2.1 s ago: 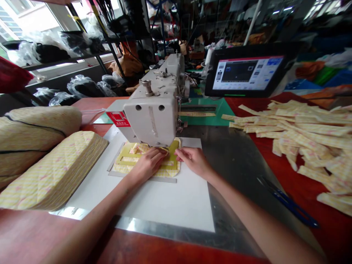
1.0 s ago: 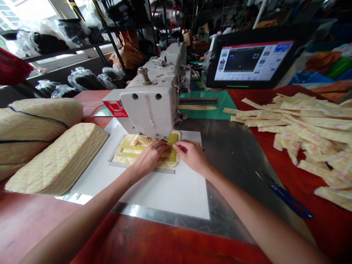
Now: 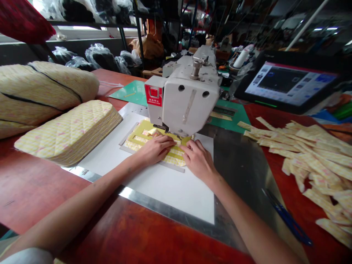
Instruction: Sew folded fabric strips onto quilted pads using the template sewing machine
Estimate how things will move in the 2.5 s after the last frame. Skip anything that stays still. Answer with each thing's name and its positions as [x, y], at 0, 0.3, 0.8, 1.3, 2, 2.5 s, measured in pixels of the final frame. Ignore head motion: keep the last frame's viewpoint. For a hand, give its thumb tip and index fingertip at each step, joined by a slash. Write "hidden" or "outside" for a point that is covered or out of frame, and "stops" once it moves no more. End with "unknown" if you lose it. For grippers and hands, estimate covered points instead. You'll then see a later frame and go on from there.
yellow quilted pad: [158, 144] [159, 144] [162, 141] [156, 142] [163, 146] [198, 160]
yellow fabric strip: [160, 135] [161, 136] [164, 133] [160, 135] [164, 140] [201, 151]
left hand: [169, 148]/[178, 145] [168, 149]/[177, 145] [171, 145]/[178, 142] [165, 147]/[173, 144] [169, 157]/[176, 154] [157, 179]/[161, 166]
right hand: [185, 151]/[179, 149] [187, 151]/[179, 148] [189, 150]/[182, 144] [185, 153]/[178, 149] [195, 163]/[188, 154] [231, 174]/[229, 170]

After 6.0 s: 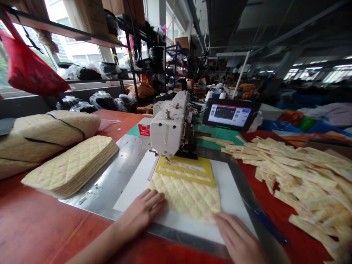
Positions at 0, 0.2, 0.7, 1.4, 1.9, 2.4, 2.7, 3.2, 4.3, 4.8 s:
yellow quilted pad: [185, 192] [184, 178] [184, 177] [183, 177] stops
left hand: [164, 208]/[166, 207] [164, 187]/[166, 187] [160, 184]/[166, 181] [154, 187]/[157, 182] [154, 187]/[156, 183] [154, 187]/[157, 184] [154, 187]/[158, 182] [155, 186]/[158, 182] [195, 198]/[193, 196] [195, 201]/[191, 200]
right hand: [225, 219]/[212, 212] [214, 198]/[207, 194] [216, 196]/[209, 191] [210, 200]/[206, 191] [210, 202]/[208, 194] [213, 205]/[209, 197] [228, 180]/[224, 175] unknown

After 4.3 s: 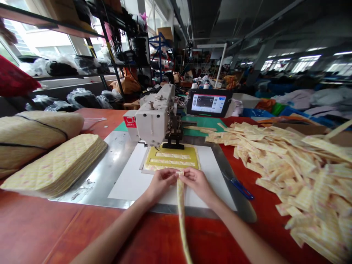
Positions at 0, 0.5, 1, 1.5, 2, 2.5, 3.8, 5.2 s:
yellow quilted pad: [172, 160] [172, 160] [172, 160] [172, 160] [172, 160] [172, 160] [172, 158] [141, 158]
yellow fabric strip: [181, 213] [182, 213] [183, 213] [204, 179] [181, 155] [178, 154] [179, 151] [163, 155]
left hand: [181, 175]/[181, 175] [182, 177]/[179, 178] [180, 176]/[176, 173] [177, 176]/[175, 174] [149, 171]/[153, 170] [154, 161]/[160, 155] [153, 157]/[154, 160] [155, 173]/[156, 178]
right hand: [177, 179]/[181, 176] [181, 178]/[182, 178] [180, 174]/[180, 177] [177, 159]/[176, 161] [162, 156]/[159, 160] [162, 158]/[153, 156] [167, 155]/[161, 154] [179, 159]/[174, 160]

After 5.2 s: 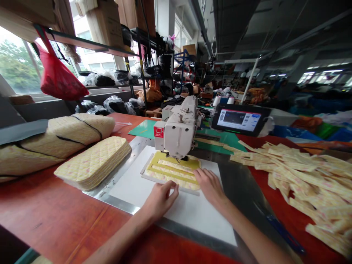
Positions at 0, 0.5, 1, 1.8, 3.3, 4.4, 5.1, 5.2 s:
yellow quilted pad: [173, 171] [173, 171] [173, 171] [173, 171] [173, 171] [163, 167] stops
yellow fabric strip: [183, 168] [168, 165] [166, 163] [166, 163] [166, 159] stops
left hand: [177, 188]/[177, 194] [174, 170]/[174, 171] [174, 170]/[170, 173] [176, 173]/[174, 172] [177, 171]/[178, 171] [171, 169]/[179, 168] [168, 169]/[175, 167] [167, 168]/[174, 167]
right hand: [201, 176]/[195, 176] [176, 170]/[177, 169] [174, 171]/[174, 170] [176, 170]/[176, 172] [191, 163]/[187, 168] [183, 174]/[177, 168] stops

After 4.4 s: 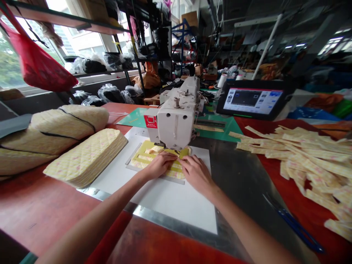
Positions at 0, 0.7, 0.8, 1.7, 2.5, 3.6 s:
yellow quilted pad: [159, 161] [159, 160] [158, 160] [160, 157] [163, 162] [195, 170]
yellow fabric strip: [164, 151] [163, 150] [162, 150] [162, 149] [165, 153] [199, 158]
left hand: [170, 161]/[179, 160] [167, 161]/[175, 159] [165, 160]/[173, 159] [164, 157]/[172, 155] [169, 162]/[176, 160] [172, 200]/[180, 194]
right hand: [183, 165]/[177, 160] [185, 166]/[177, 161] [185, 166]/[177, 161] [185, 163]/[178, 161] [191, 168]/[183, 166] [227, 181]/[231, 178]

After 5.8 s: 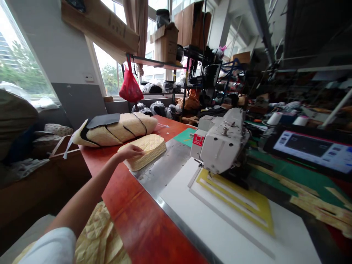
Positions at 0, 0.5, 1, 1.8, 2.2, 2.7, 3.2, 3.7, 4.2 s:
yellow quilted pad: [143, 147] [220, 248] [234, 227] [230, 203] [228, 202] [229, 198] stops
yellow fabric strip: hidden hidden hidden hidden hidden hidden outside [220, 254] [215, 260]
left hand: [147, 154]/[142, 155] outside [204, 225]/[205, 226] [202, 196]/[201, 200] [201, 196]/[201, 202] [201, 197]/[201, 200] [204, 200]/[205, 202] [237, 212]/[231, 210] [232, 220]/[227, 216]

